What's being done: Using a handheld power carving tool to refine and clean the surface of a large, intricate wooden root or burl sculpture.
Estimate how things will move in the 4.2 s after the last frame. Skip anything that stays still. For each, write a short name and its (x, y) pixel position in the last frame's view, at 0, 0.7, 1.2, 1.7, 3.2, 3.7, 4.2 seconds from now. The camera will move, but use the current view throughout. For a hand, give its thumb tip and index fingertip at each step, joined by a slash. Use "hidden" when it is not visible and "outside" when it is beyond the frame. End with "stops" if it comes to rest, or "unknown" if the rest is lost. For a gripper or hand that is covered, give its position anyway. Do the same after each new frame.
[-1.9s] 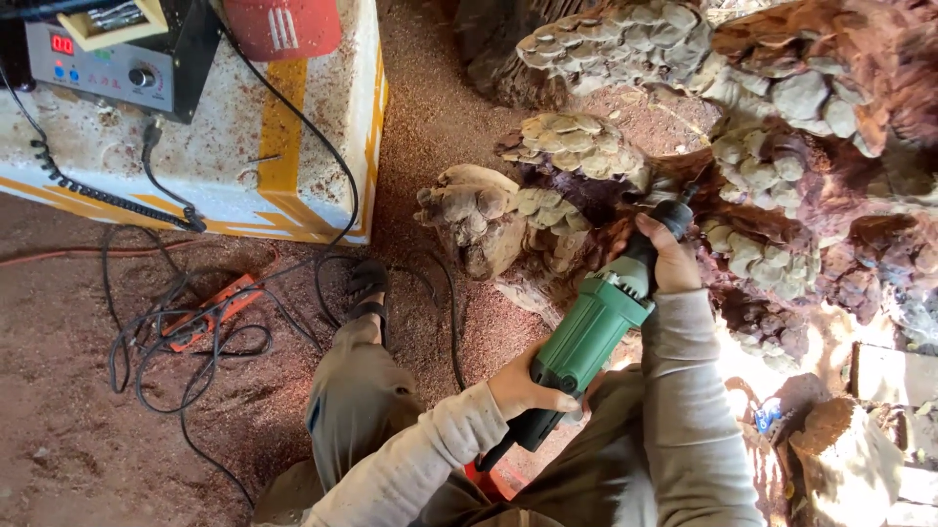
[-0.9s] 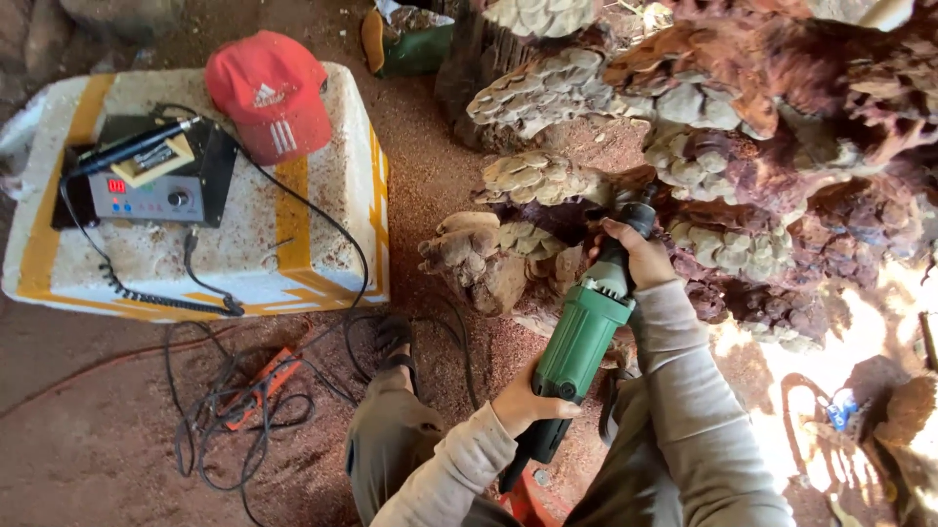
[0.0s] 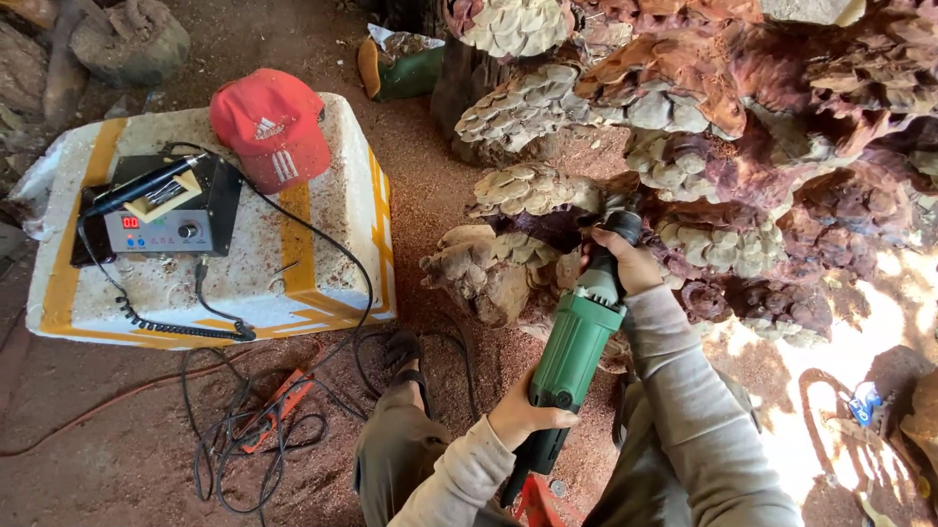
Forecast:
left hand: (577, 419)/(567, 365) (585, 423)/(569, 376) (575, 406)/(551, 349) (580, 405)/(553, 350) (577, 404)/(554, 349) (590, 404)/(565, 353) (578, 414)/(557, 355)
right hand: (591, 237)/(589, 231) (574, 239)/(579, 237) (590, 227)/(589, 224) (585, 227)/(587, 229) (593, 217)/(590, 224) (589, 225)/(587, 225) (597, 236)/(600, 235)

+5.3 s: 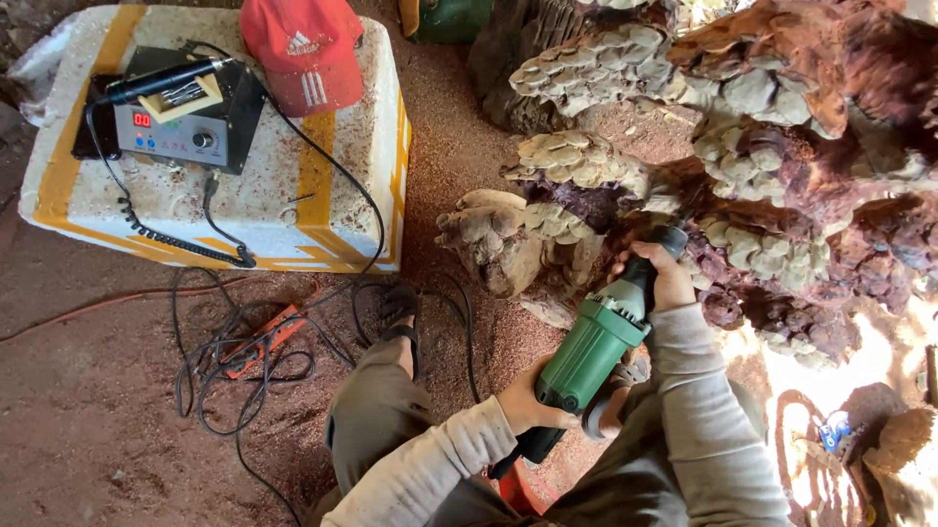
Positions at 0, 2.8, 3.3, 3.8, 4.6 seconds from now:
green handheld power carving grinder: (604, 334) (556, 344) (562, 346) (556, 342) (568, 351)
right hand: (632, 249)/(634, 246) (575, 260)/(595, 249) (582, 258)/(602, 247) (589, 257)/(599, 256) (579, 264)/(594, 257)

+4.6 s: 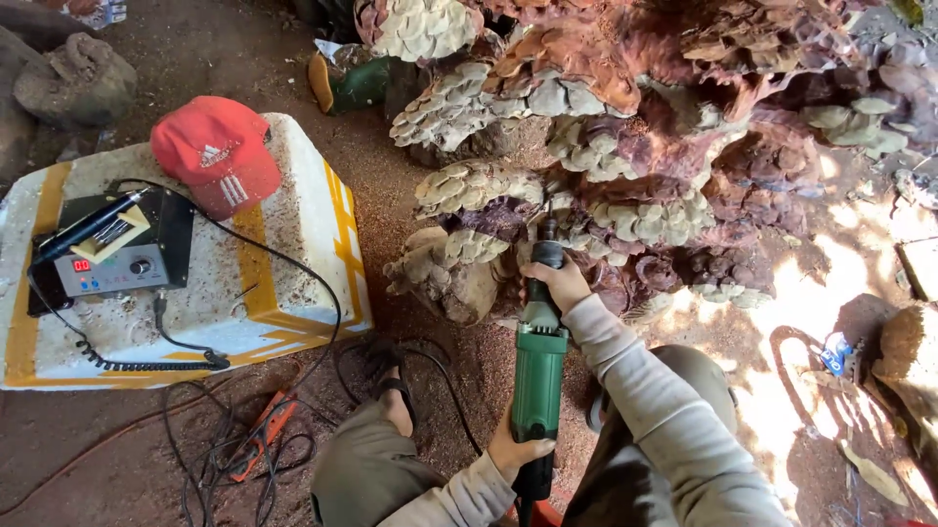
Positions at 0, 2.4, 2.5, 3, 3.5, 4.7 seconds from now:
left hand: (553, 439)/(525, 389) (540, 415)/(501, 402) (541, 426)/(517, 396) (549, 431)/(528, 382) (552, 437)/(536, 381) (548, 434)/(527, 373)
right hand: (521, 269)/(536, 258) (525, 264)/(535, 256) (523, 262)/(531, 251) (535, 262)/(546, 259) (531, 267)/(548, 254) (536, 245)/(538, 250)

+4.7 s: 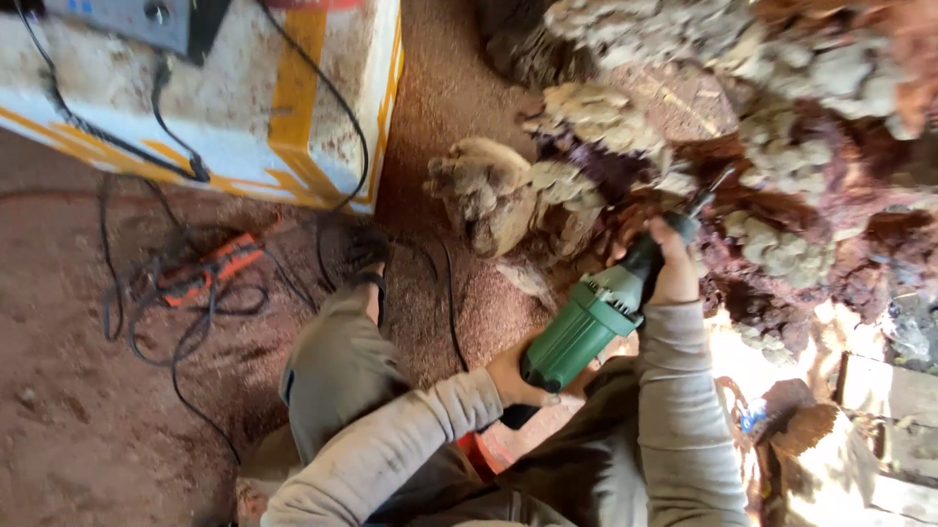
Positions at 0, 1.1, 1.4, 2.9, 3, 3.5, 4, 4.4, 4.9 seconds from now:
green handheld power carving grinder: (598, 310) (597, 307) (600, 322) (609, 284) (612, 286) (621, 306) (639, 321) (642, 327) (631, 305)
left hand: (563, 405)/(558, 338) (548, 394)/(547, 320) (540, 404)/(535, 328) (526, 361)/(526, 274) (531, 369)/(528, 281) (562, 399)/(542, 310) (596, 420)/(557, 328) (602, 430)/(561, 334) (579, 405)/(554, 310)
right hand: (654, 222)/(647, 227) (671, 218)/(662, 224) (676, 229)/(672, 237) (729, 205)/(719, 211) (731, 206)/(720, 215) (719, 209)/(714, 215) (726, 216)/(722, 224) (721, 216)/(717, 224) (725, 206)/(716, 212)

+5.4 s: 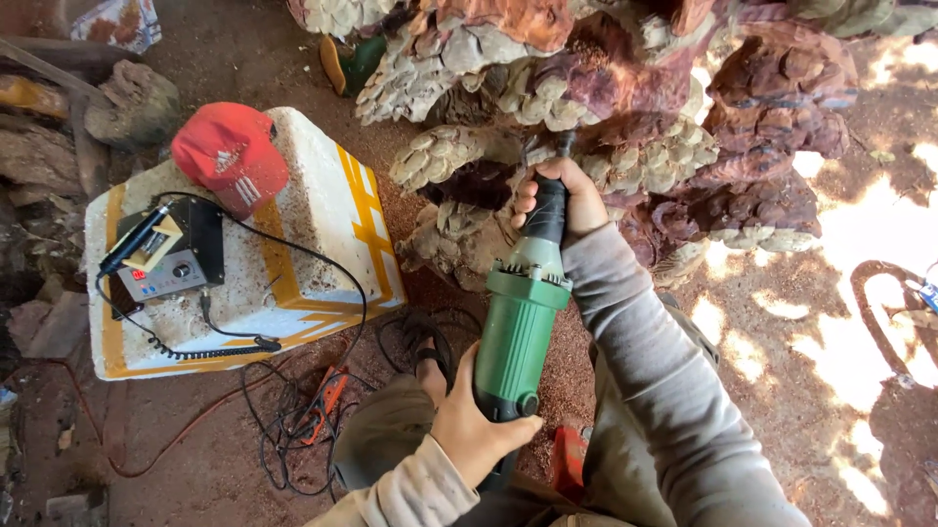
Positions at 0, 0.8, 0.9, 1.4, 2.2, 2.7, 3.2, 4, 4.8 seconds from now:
green handheld power carving grinder: (526, 299) (498, 285) (497, 284) (504, 290) (523, 306) (540, 312) (531, 291) (545, 291) (530, 291)
left hand: (538, 419)/(484, 346) (476, 399)/(444, 316) (473, 396)/(443, 313) (494, 408)/(453, 326) (524, 423)/(475, 346) (545, 404)/(523, 344) (538, 388)/(521, 319) (538, 386)/(526, 315) (528, 380)/(517, 312)
right hand: (536, 170)/(542, 179) (544, 167)/(548, 173) (546, 166)/(548, 174) (535, 169)/(536, 180) (532, 186)/(538, 192) (531, 206)/(537, 213) (527, 185)/(523, 184) (558, 183)/(548, 172) (531, 182)/(533, 151)

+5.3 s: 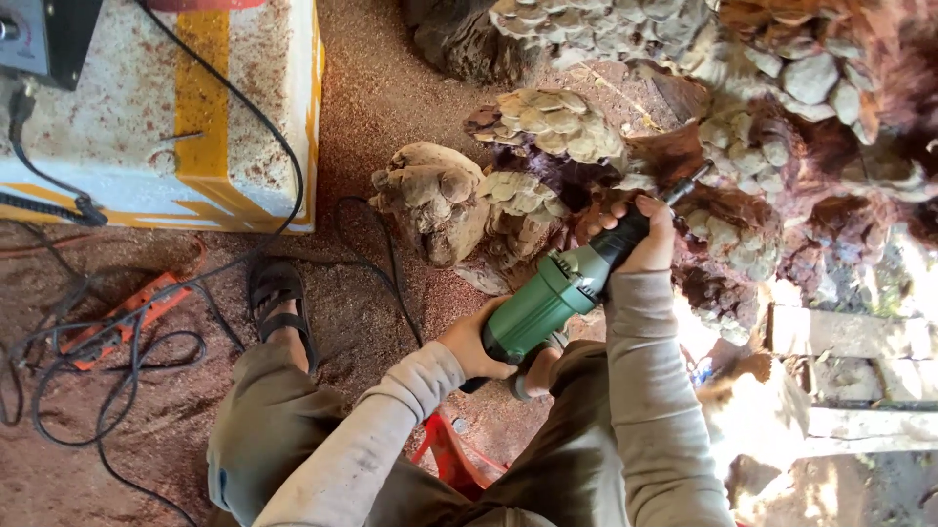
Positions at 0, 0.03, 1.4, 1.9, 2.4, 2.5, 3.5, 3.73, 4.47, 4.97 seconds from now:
green handheld power carving grinder: (558, 291) (557, 289) (533, 296) (548, 337) (579, 342) (577, 341) (592, 340) (592, 344) (575, 450) (542, 435)
left hand: (516, 375)/(514, 298) (515, 374)/(513, 297) (488, 374)/(475, 298) (496, 426)/(465, 340) (542, 448)/(506, 357) (539, 448)/(501, 356) (564, 446)/(512, 357) (560, 449)/(518, 364) outside/(506, 494) outside/(481, 523)
right hand: (641, 202)/(628, 188) (640, 201)/(628, 192) (608, 208)/(604, 215) (635, 234)/(628, 247) (651, 227)/(645, 235) (653, 227)/(647, 234) (668, 221)/(659, 226) (664, 228)/(657, 237) (600, 335)/(595, 337) (569, 328)/(569, 334)

